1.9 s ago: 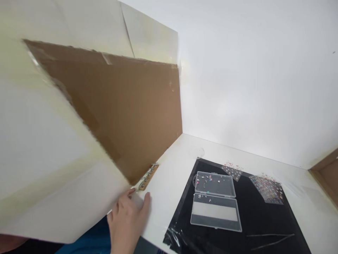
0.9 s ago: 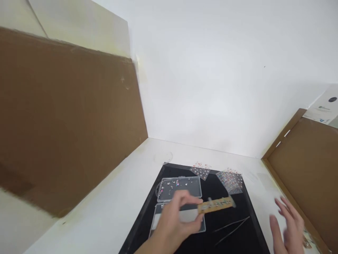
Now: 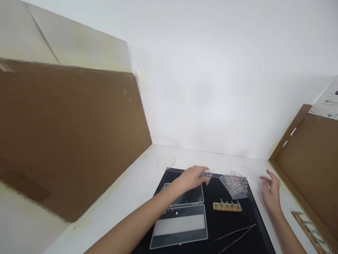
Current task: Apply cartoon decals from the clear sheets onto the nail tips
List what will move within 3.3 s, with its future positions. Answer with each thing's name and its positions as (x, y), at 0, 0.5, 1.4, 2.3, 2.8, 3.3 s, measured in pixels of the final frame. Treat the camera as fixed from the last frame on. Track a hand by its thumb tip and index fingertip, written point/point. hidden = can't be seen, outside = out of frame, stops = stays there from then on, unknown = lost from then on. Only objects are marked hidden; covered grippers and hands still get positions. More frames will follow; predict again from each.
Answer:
clear cartoon decal sheet: (207, 176) (210, 175) (220, 174) (214, 179) (211, 185) (215, 186)
right hand: (260, 176)/(265, 171) (259, 175)/(264, 172) (236, 173)/(232, 158) (226, 184)/(220, 166) (228, 192)/(224, 172) (232, 191)/(229, 179)

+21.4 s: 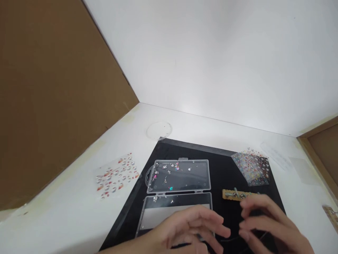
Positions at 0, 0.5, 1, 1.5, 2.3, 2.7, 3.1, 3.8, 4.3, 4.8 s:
left hand: (212, 248)/(223, 225) (193, 229)/(207, 218) (195, 241)/(210, 230) (198, 239)/(211, 232) (197, 237)/(211, 232) (197, 238)/(210, 235) (198, 235)/(210, 234) (196, 241)/(209, 233) (197, 245)/(208, 234) (202, 236)/(216, 228)
right hand: (243, 225)/(243, 231) (231, 190)/(233, 195) (223, 190)/(230, 196) (224, 191)/(230, 198) (222, 191)/(227, 191) (227, 191)/(229, 188) (225, 192)/(228, 187) (225, 191)/(228, 187) (224, 192)/(228, 188) (227, 192)/(229, 186)

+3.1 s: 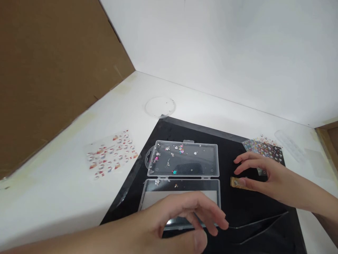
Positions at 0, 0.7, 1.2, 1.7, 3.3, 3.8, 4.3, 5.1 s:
curved metal tweezers: (261, 225) (261, 225) (261, 225) (261, 225) (261, 225) outside (271, 202) hidden
left hand: (212, 235)/(222, 228) (209, 240)/(221, 228) (209, 243)/(220, 228) (209, 224)/(226, 219) (151, 169)/(165, 156) (142, 162)/(159, 163) (141, 161)/(160, 157) (96, 138)/(101, 113)

